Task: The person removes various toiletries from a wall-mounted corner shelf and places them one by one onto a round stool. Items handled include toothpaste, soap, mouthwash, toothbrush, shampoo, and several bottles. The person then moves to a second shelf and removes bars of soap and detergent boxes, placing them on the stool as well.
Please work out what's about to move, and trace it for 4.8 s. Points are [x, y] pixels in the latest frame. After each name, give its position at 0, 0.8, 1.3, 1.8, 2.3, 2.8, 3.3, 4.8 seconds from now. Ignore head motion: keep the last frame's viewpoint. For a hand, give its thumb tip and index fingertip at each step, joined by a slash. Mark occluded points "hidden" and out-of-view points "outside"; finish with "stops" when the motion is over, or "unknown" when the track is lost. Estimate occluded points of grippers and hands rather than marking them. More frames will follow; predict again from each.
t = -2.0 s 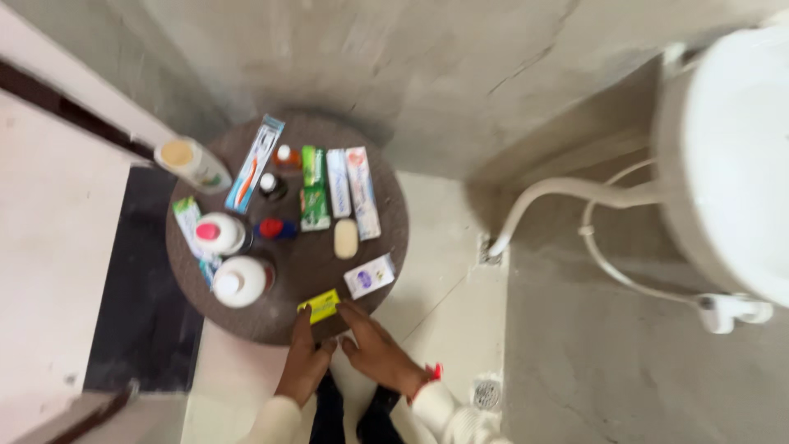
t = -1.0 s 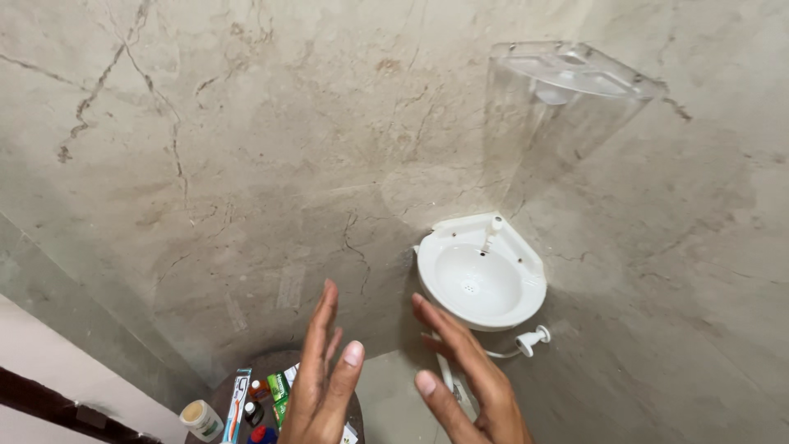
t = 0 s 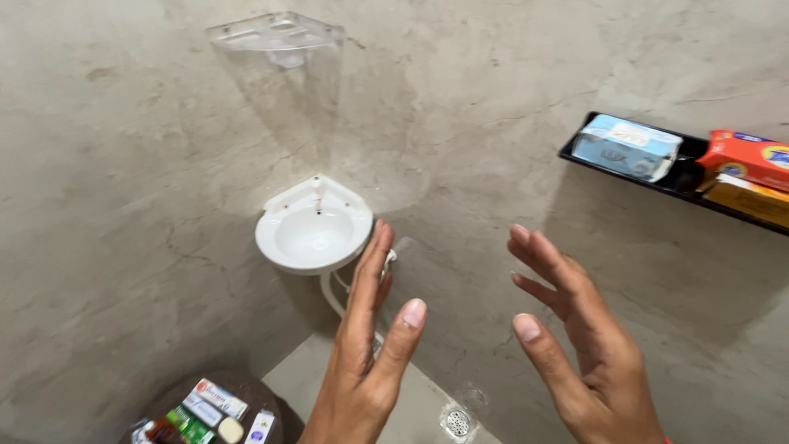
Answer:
light blue Lux soap box: [626, 148] [626, 148] [626, 148] [707, 153] [690, 149] [546, 134] [319, 196] outside
left hand: [413, 301]/[384, 232] [663, 191]/[631, 149] [684, 189]/[666, 140] [679, 195]/[667, 148] [656, 186]/[654, 140] [533, 174]/[519, 125] [330, 230]/[294, 196] outside
right hand: [520, 319]/[536, 234] [714, 229]/[760, 167] [705, 210]/[750, 175] [686, 213]/[735, 176] [672, 207]/[720, 168] [549, 196]/[578, 148] [353, 232]/[353, 187] outside/[238, 442]

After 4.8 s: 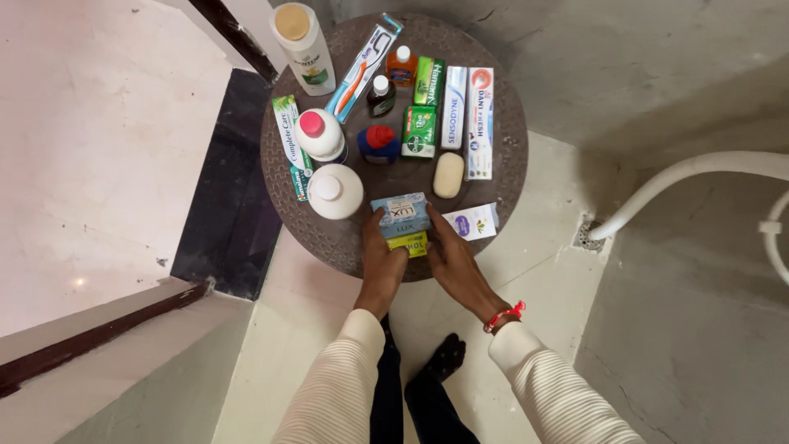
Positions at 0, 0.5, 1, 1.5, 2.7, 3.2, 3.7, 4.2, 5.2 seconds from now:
light blue Lux soap box: [401, 215] [371, 212] stops
left hand: [398, 254]/[381, 209] [407, 245]/[383, 197] outside/[648, 338] unknown
right hand: [431, 249]/[427, 203] [434, 240]/[442, 189] unknown

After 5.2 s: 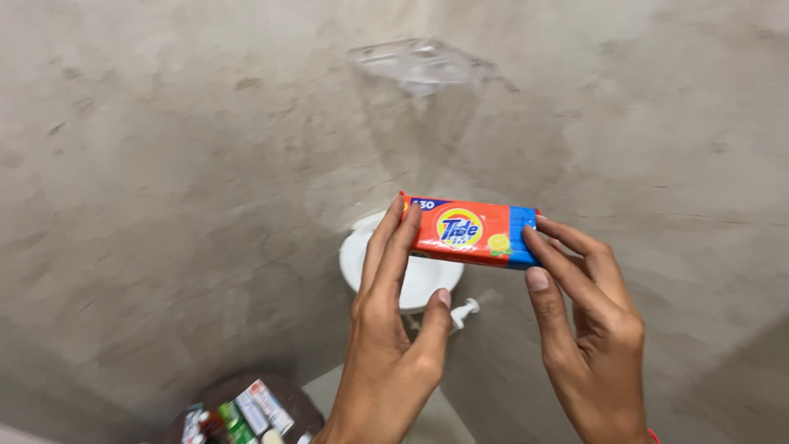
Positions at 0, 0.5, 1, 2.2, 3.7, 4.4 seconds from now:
orange and blue Tide detergent bar: [469, 232] [253, 310] outside outside stops
left hand: [440, 296]/[413, 206] [238, 359]/[205, 309] outside outside [539, 377]/[519, 185] outside
right hand: [533, 269]/[527, 229] [281, 304]/[282, 290] [255, 432]/[255, 425] [243, 437]/[234, 426] [679, 406]/[696, 330] outside

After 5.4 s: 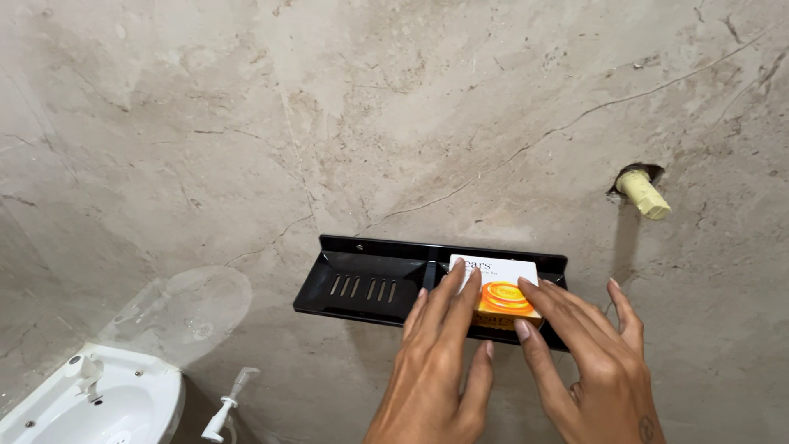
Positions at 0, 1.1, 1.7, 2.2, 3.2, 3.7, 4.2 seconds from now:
white and orange Pears soap box: [494, 291] outside outside outside outside outside outside
left hand: [483, 351]/[471, 276] outside outside outside outside outside outside
right hand: [524, 328]/[526, 284] [16, 441]/[13, 353] outside outside outside outside outside

